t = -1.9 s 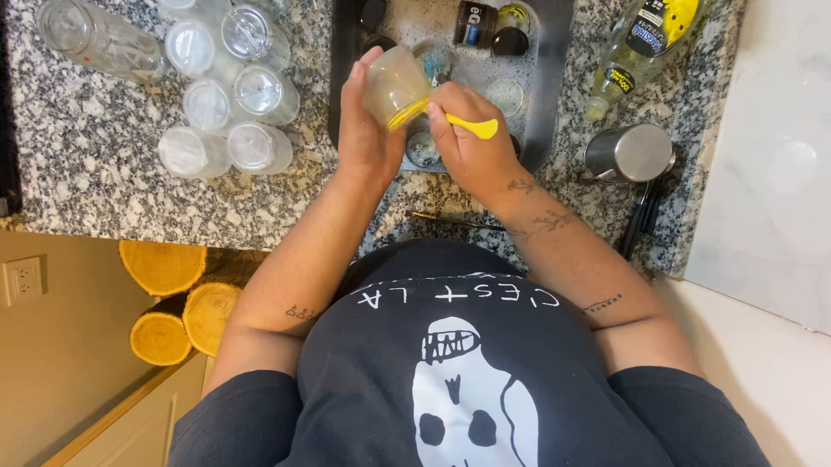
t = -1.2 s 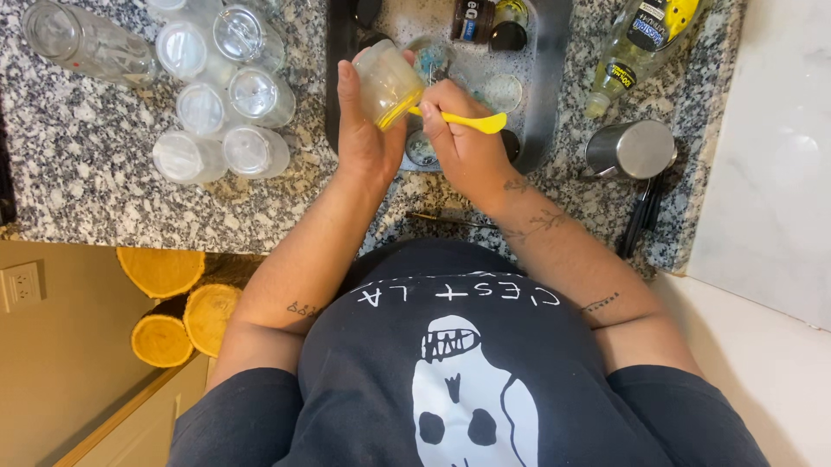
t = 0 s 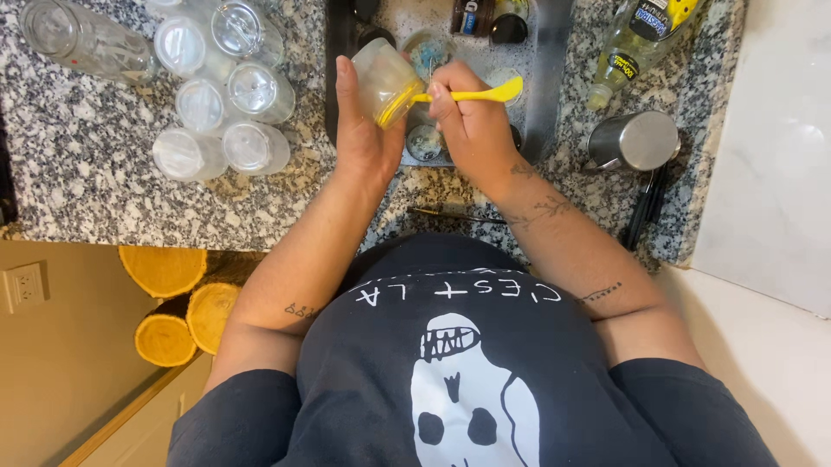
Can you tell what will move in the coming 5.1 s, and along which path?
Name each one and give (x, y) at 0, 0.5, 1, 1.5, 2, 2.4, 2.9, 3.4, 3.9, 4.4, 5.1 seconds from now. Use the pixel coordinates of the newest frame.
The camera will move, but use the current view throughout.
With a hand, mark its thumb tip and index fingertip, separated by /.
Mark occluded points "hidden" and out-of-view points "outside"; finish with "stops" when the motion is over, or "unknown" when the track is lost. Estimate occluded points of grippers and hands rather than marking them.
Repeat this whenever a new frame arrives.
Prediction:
small glass jar with yellow rim: (387, 82) (377, 82) (377, 85) (385, 84) (386, 83) (381, 59) (404, 80) (414, 90) (417, 98) (408, 107) (404, 106)
yellow plastic sculpting tool: (465, 96) (457, 108) (449, 116) (451, 118) (435, 115) (458, 113) (469, 108) (504, 125) (517, 125) (491, 171) (493, 158)
left hand: (336, 64)/(388, 52) (317, 66)/(389, 48) (323, 71)/(385, 57) (334, 68)/(384, 58) (347, 71)/(365, 63) (339, 49)/(381, 45) (375, 67)/(410, 59) (377, 75)/(441, 87) (380, 97)/(449, 90) (407, 121)/(394, 71) (408, 126)/(393, 74)
right hand: (437, 87)/(431, 105) (432, 97)/(431, 108) (418, 107)/(414, 117) (428, 101)/(427, 110) (415, 105)/(418, 113) (429, 104)/(427, 102) (454, 107)/(438, 91) (477, 110)/(481, 104) (478, 107)/(490, 105) (443, 137)/(451, 137) (448, 121)/(448, 121)

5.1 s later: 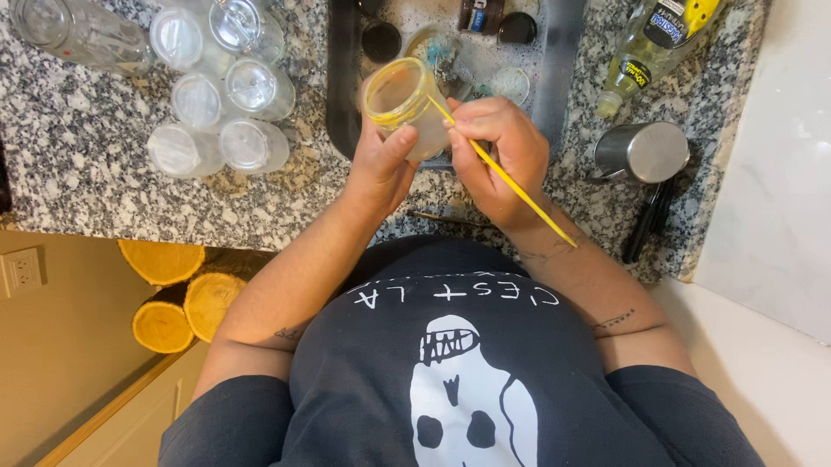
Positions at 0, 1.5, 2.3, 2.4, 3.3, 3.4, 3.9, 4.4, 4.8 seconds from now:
small glass jar with yellow rim: (408, 109) (429, 76) (412, 94) (407, 97) (414, 112) (412, 114) (412, 116) (404, 118) (395, 114)
yellow plastic sculpting tool: (499, 170) (522, 49) (521, 98) (556, 83) (498, 98) (502, 95) (493, 104) (488, 128) (466, 180)
left hand: (412, 131)/(398, 75) (394, 21)/(428, 40) (379, 46)/(402, 62) (385, 65)/(407, 66) (419, 95)/(412, 85) (416, 97)/(411, 87) (416, 95)/(412, 90) (405, 105)/(400, 88) (398, 113)/(383, 84)
right hand: (454, 130)/(454, 130) (493, 46)/(479, 72) (466, 97)/(460, 104) (498, 82)/(484, 89) (465, 105)/(460, 114) (467, 102)/(462, 112) (457, 112)/(454, 120) (455, 127)/(454, 130) (442, 162)/(434, 150)

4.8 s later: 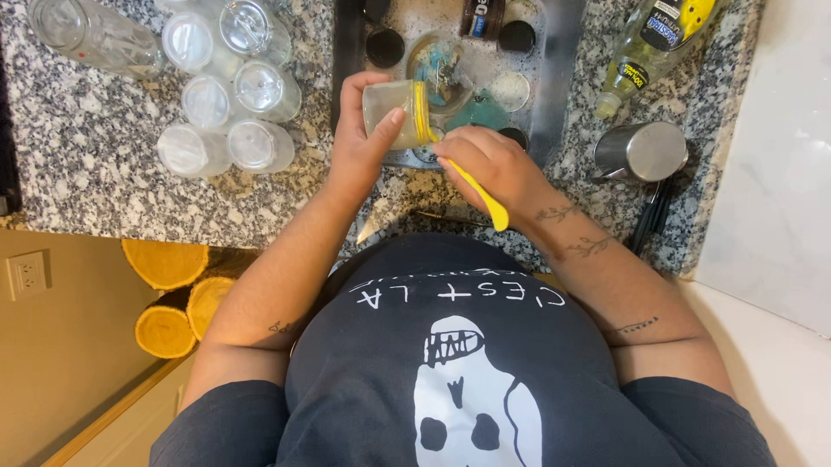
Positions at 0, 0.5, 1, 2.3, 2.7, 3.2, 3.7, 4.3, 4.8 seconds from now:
small glass jar with yellow rim: (397, 114) (401, 124) (422, 118) (415, 101) (411, 103) (403, 107) (404, 92) (420, 111) (389, 68)
yellow plastic sculpting tool: (467, 179) (511, 148) (501, 150) (464, 180) (458, 174) (485, 157) (562, 96) (521, 119) (482, 120)
left hand: (400, 112)/(386, 85) (377, 98)/(431, 114) (411, 138)/(417, 85) (385, 100)/(408, 67) (375, 104)/(403, 74) (383, 105)/(385, 74) (426, 138)/(384, 49) (431, 146)/(415, 72) (350, 71)/(393, 40)
right hand: (444, 161)/(436, 149) (466, 133)/(471, 120) (467, 117)/(469, 113) (426, 147)/(434, 148) (420, 140)/(429, 138) (443, 123)/(440, 128) (492, 88)/(485, 97) (470, 106)/(466, 108) (427, 109)/(426, 117)

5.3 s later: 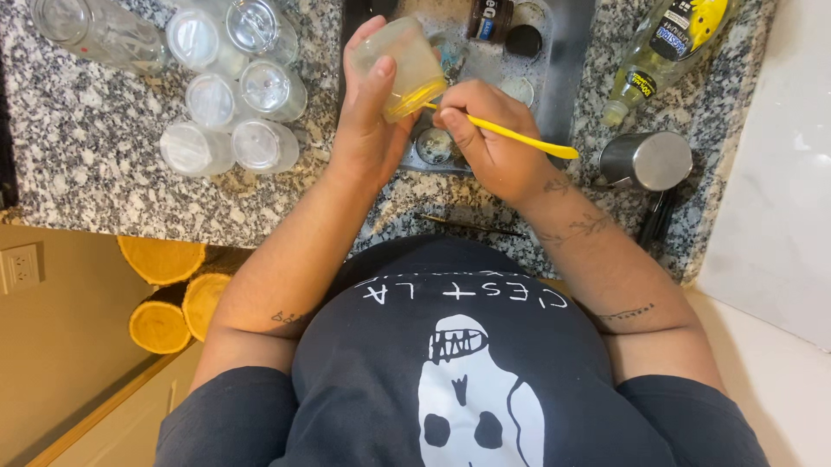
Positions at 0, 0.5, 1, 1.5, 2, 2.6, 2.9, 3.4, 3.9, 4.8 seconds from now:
small glass jar with yellow rim: (401, 67) (404, 72) (401, 72) (401, 73) (398, 75) (393, 74) (413, 78) (428, 93) (423, 91) (421, 82)
yellow plastic sculpting tool: (496, 128) (508, 117) (494, 122) (483, 131) (499, 107) (485, 118) (479, 138) (489, 162) (515, 141) (498, 157)
left hand: (386, 67)/(381, 23) (394, 76)/(381, 28) (392, 74)/(375, 30) (391, 74)/(371, 36) (380, 79)/(373, 40) (353, 68)/(380, 43) (371, 54)/(435, 47) (421, 82)/(428, 55) (403, 71)/(424, 46) (388, 61)/(419, 37)
right hand: (446, 112)/(442, 115) (452, 97)/(444, 115) (442, 102)/(435, 117) (431, 111)/(429, 123) (447, 92)/(440, 111) (437, 103)/(431, 116) (441, 116)/(443, 123) (451, 134)/(458, 141) (462, 115)/(463, 135) (458, 120)/(455, 129)

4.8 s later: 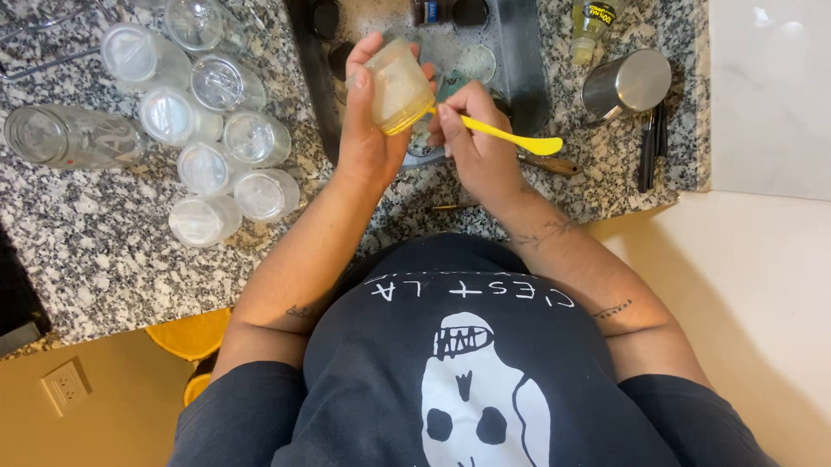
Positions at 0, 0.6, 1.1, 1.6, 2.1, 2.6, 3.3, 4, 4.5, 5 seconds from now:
small glass jar with yellow rim: (396, 86) (391, 88) (382, 86) (396, 81) (400, 86) (405, 93) (421, 96) (408, 104) (425, 116) (407, 104)
yellow plastic sculpting tool: (491, 131) (479, 131) (470, 134) (479, 122) (472, 148) (475, 150) (512, 142) (512, 167) (519, 150) (520, 171)
left hand: (361, 77)/(379, 44) (342, 78)/(386, 45) (326, 76)/(398, 56) (338, 68)/(393, 43) (350, 60)/(396, 52) (362, 59)/(392, 60) (416, 111)/(399, 62) (430, 126)/(392, 86) (450, 144)/(410, 90) (401, 103)/(388, 85)
right hand: (442, 110)/(441, 119) (427, 117)/(430, 130) (422, 118)/(424, 131) (431, 110)/(430, 122) (438, 122)/(443, 126) (428, 129)/(433, 136) (472, 113)/(458, 102) (469, 137)/(467, 137) (472, 118)/(476, 123) (473, 135)/(473, 144)

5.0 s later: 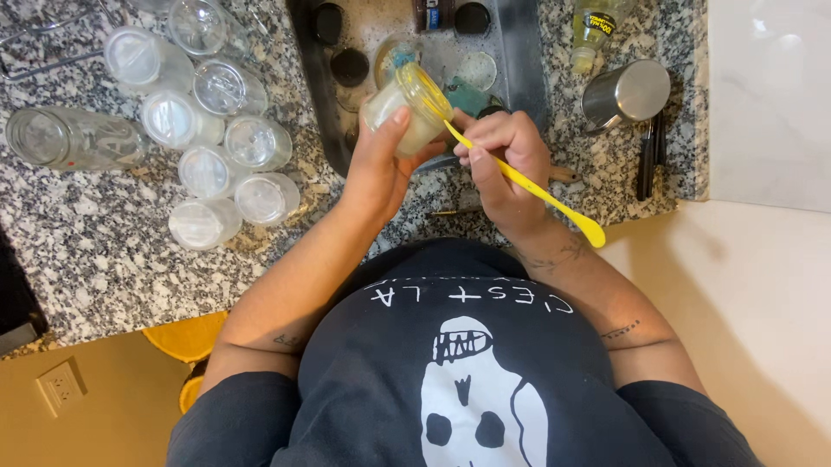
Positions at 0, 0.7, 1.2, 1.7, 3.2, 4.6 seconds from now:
small glass jar with yellow rim: (408, 110) (406, 111) (405, 111) (393, 107) (422, 137) (431, 151)
yellow plastic sculpting tool: (519, 179) (513, 164) (508, 138) (524, 125) (541, 165) (535, 192)
left hand: (402, 109)/(389, 91) (398, 97)/(425, 109) (407, 103)/(404, 105) (377, 94)/(408, 92) (394, 129)/(442, 122) (421, 144)/(439, 118)
right hand: (473, 142)/(473, 151) (457, 128)/(454, 132) (453, 110)/(450, 117) (463, 104)/(469, 111) (487, 137)/(488, 135) (474, 153)/(470, 163)

